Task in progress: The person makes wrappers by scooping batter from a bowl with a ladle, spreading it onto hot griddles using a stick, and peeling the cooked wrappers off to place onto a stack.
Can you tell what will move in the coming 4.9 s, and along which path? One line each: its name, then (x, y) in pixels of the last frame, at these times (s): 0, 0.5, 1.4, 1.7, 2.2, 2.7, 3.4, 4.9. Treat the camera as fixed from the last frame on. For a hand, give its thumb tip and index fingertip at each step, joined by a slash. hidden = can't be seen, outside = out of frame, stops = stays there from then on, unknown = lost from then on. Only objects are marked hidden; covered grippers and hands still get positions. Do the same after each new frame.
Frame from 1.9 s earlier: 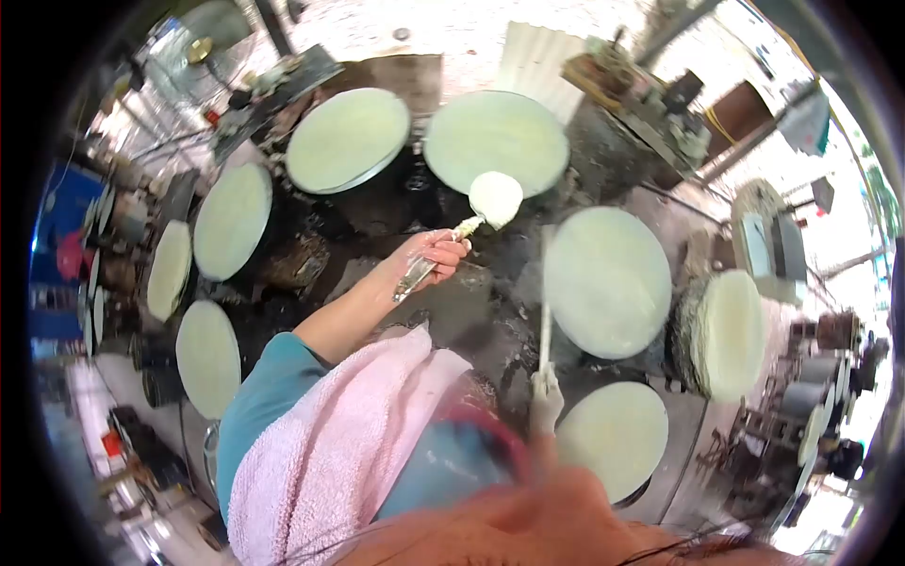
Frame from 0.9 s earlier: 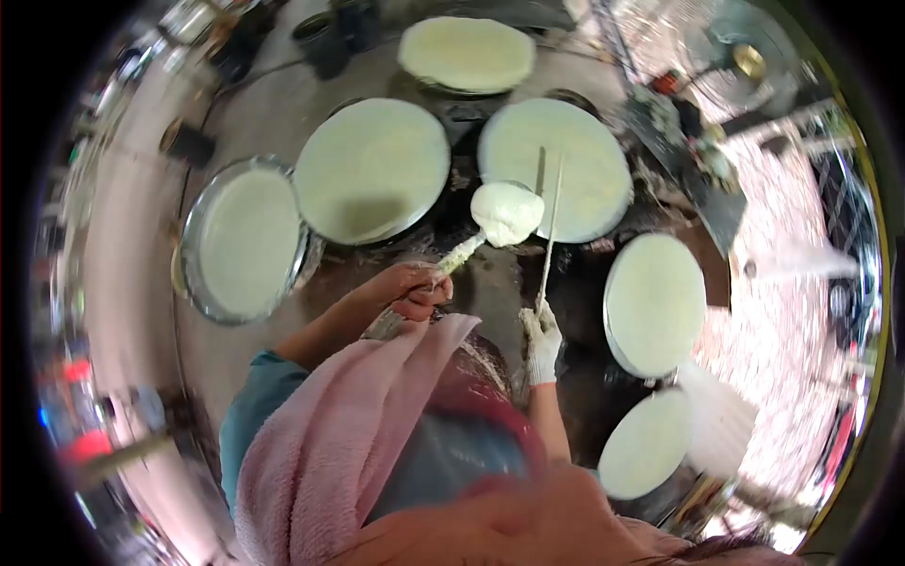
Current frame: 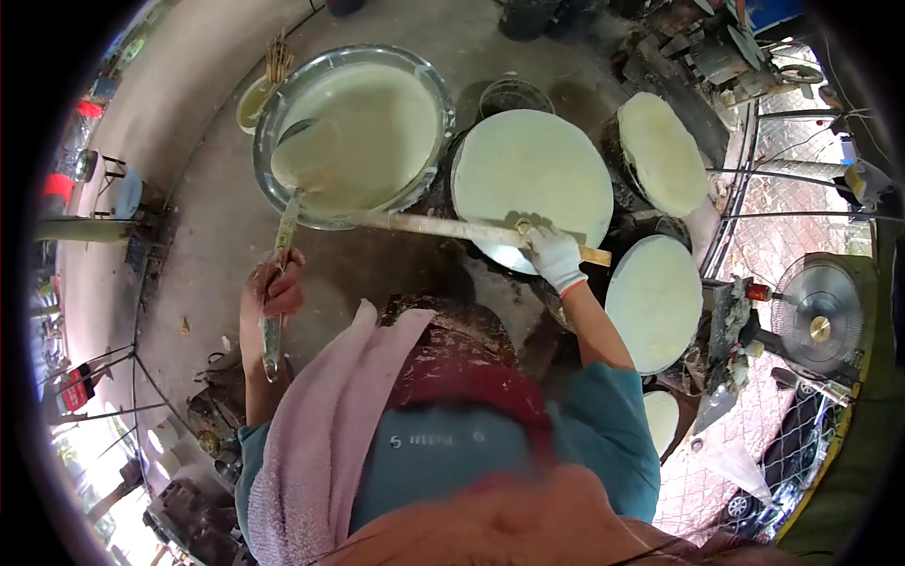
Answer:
metal ladle: (287, 226) (373, 180) (606, 176) (573, 190) (477, 111) (420, 143) (418, 189) (442, 230)
long flat wooden stick: (460, 231) (719, 60) (714, 197) (643, 218) (576, 199) (584, 200) (596, 214) (536, 226)
thin round wrapper: (533, 181) (633, 95) (662, 155) stops
left hand: (270, 254)/(294, 258) (351, 210)/(375, 214) (603, 200)/(601, 214) (569, 206)/(558, 199) (469, 148)/(462, 148) (414, 187)/(409, 192) (422, 226)/(416, 234) (423, 259)/(418, 254)
right hand: (532, 245)/(527, 229) (712, 100)/(714, 89) (699, 204)/(700, 202) (636, 254)/(637, 244) (567, 254)/(572, 250) (573, 256)/(570, 253) (606, 227)/(600, 217) (517, 275)/(509, 270)

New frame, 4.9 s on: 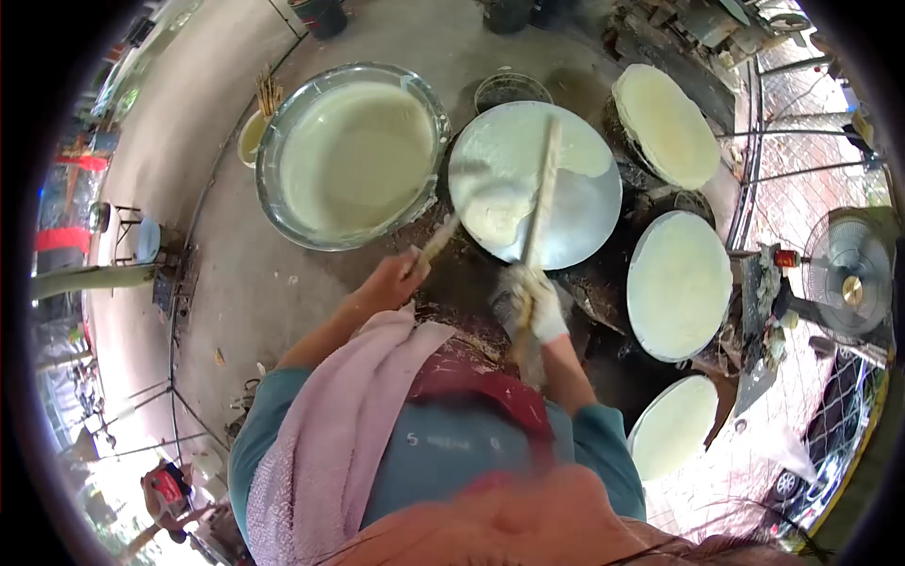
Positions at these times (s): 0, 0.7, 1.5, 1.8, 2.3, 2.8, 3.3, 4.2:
metal ladle: (440, 238) (345, 230) (431, 261) (442, 258) (485, 243) (552, 181) (504, 199) (702, 421)
long flat wooden stick: (539, 219) (510, 250) (579, 252) (605, 159) (594, 231) (588, 257) (518, 234) (655, 494)
left hand: (424, 269)/(420, 265) (349, 274)/(350, 274) (437, 300)/(435, 304) (448, 305)/(446, 313) (488, 276)/(483, 286) (548, 197)/(544, 203) (509, 205)/(504, 206) (688, 416)/(687, 437)
right hand: (525, 273)/(517, 269) (497, 284)/(504, 289) (592, 293)/(603, 277) (616, 191)/(631, 186) (600, 297)/(597, 286) (571, 315)/(568, 307) (511, 286)/(506, 276) (657, 477)/(655, 482)

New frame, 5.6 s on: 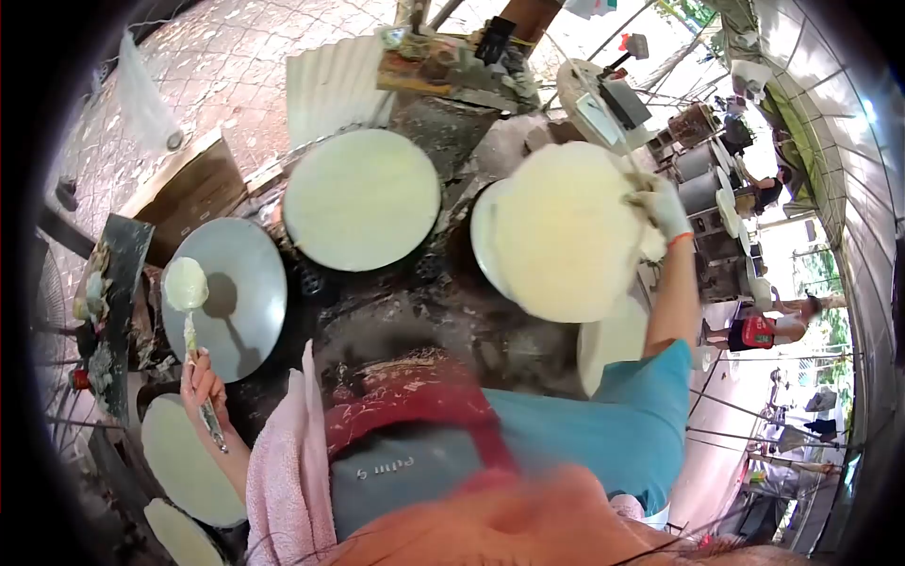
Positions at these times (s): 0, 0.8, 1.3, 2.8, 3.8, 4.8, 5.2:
metal ladle: (191, 337) (318, 398) outside outside outside (156, 327) (156, 370)
long flat wooden stick: (631, 163) (599, 191) (361, 399) outside (321, 420) (216, 276) (198, 285)
thin round wrapper: (568, 231) (632, 203) stops
left hand: (186, 360)/(199, 350) (319, 434)/(336, 418) outside outside outside (181, 337)/(177, 338) (175, 386)/(181, 391)
right hand: (627, 197)/(629, 180) (628, 217)/(629, 208) (444, 391)/(427, 377) (483, 541)/(472, 539) (393, 422)/(379, 408) (252, 307)/(258, 309) (235, 311)/(241, 307)

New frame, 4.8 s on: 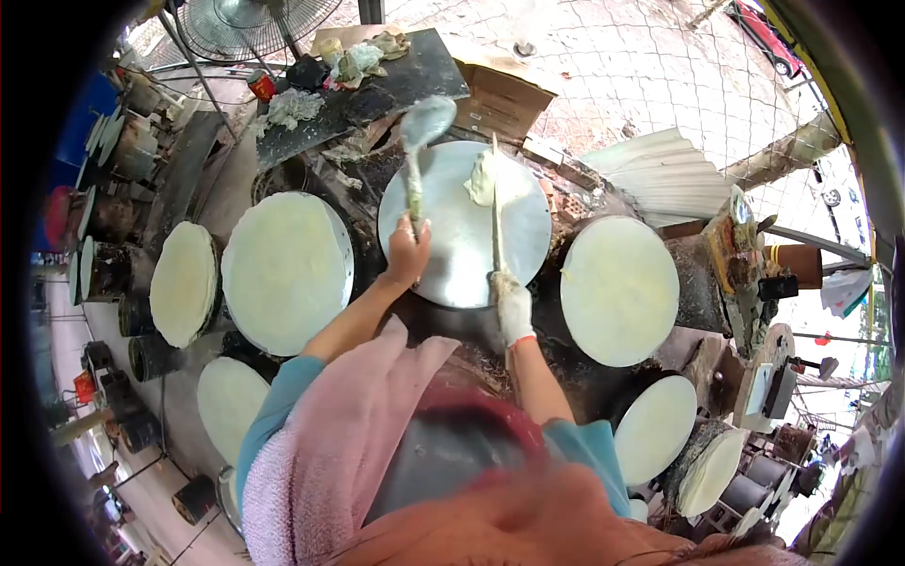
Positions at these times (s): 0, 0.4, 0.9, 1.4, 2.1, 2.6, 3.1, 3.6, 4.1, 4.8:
metal ladle: (413, 184) (368, 208) (347, 243) (357, 269) (352, 282) (381, 252) (409, 321) (319, 314) (373, 324) (428, 320)
long flat wooden stick: (498, 219) (480, 207) (523, 197) (489, 200) (487, 182) (479, 216) (504, 266) (457, 260) (495, 252) (515, 243)
left hand: (426, 223)/(418, 216) (372, 243)/(369, 250) (357, 275)/(355, 286) (377, 297)/(376, 311) (370, 310)/(362, 316) (382, 282)/(369, 282) (397, 347)/(389, 343) (327, 355)/(324, 354) (383, 365)/(377, 363) (434, 360)/(426, 356)
right hand: (499, 278)/(496, 282) (490, 270)/(493, 268) (543, 249)/(540, 244) (533, 240)/(528, 240) (539, 216)/(535, 219) (534, 233)/(527, 230) (509, 321)/(502, 320) (447, 310)/(448, 316) (502, 302)/(503, 308) (534, 300)/(557, 282)

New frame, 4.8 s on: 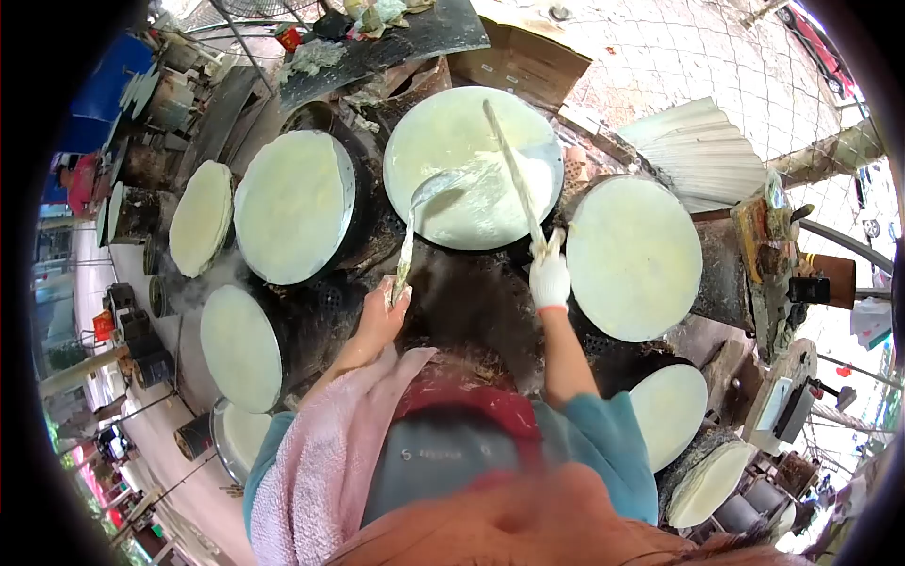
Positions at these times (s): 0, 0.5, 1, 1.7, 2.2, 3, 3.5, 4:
metal ladle: (407, 248) (420, 235) (460, 162) (430, 193) (432, 203) (657, 539) (687, 499) (720, 484)
long flat wooden stick: (519, 187) (549, 204) (533, 231) (439, 237) (547, 339) (650, 538) outside (694, 546)
thin round wrapper with golden center: hidden hidden hidden (584, 529) (584, 529) (584, 529) (687, 551) (710, 484)
left hand: (407, 290)/(401, 286) (418, 279)/(412, 272) (464, 187)/(459, 198) (436, 202)/(434, 206) (405, 210)/(416, 227) (627, 544)/(619, 550) (680, 499)/(668, 506) (711, 492)/(697, 493)
right hand: (535, 250)/(562, 233) (539, 250)/(550, 236) (543, 268)/(534, 272) (431, 265)/(426, 266) (507, 368)/(523, 361) (604, 561)/(614, 562) outside (694, 527)/(694, 530)

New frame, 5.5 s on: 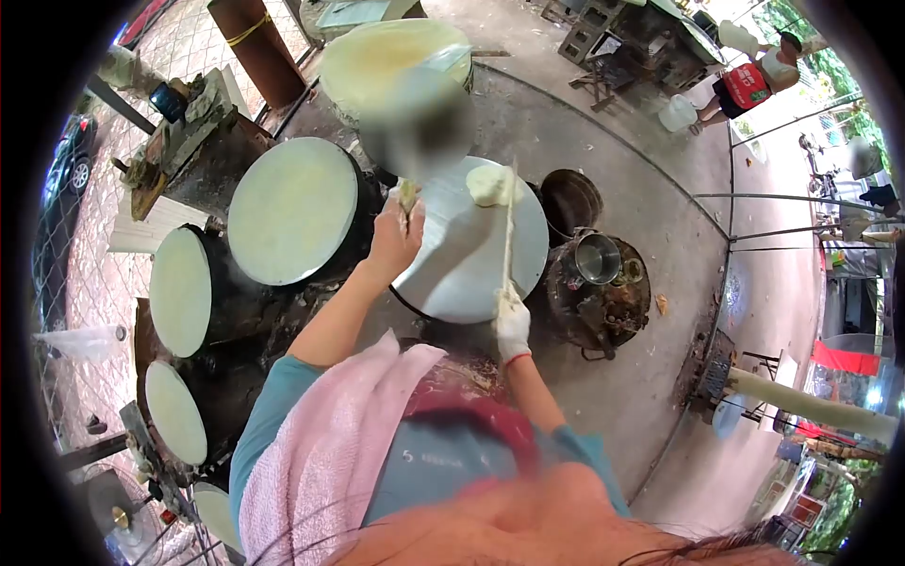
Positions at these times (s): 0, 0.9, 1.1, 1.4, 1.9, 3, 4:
metal ladle: (407, 195) (350, 283) (352, 297) (356, 312) (357, 300) (358, 355) (373, 382)
long flat wooden stick: (509, 241) (473, 232) (490, 213) (503, 188) (467, 223) (416, 288) (492, 322)
left hand: (420, 205)/(415, 191) (366, 311)/(368, 321) (374, 324)/(377, 334) (380, 335)/(384, 346) (375, 323)/(376, 333) (372, 394)/(367, 391) (398, 411)/(402, 415)
right hand: (500, 294)/(499, 290) (514, 275)/(511, 266) (530, 259)/(524, 254) (547, 232)/(540, 225) (525, 243)/(516, 239) (423, 329)/(423, 335) (513, 340)/(517, 340)

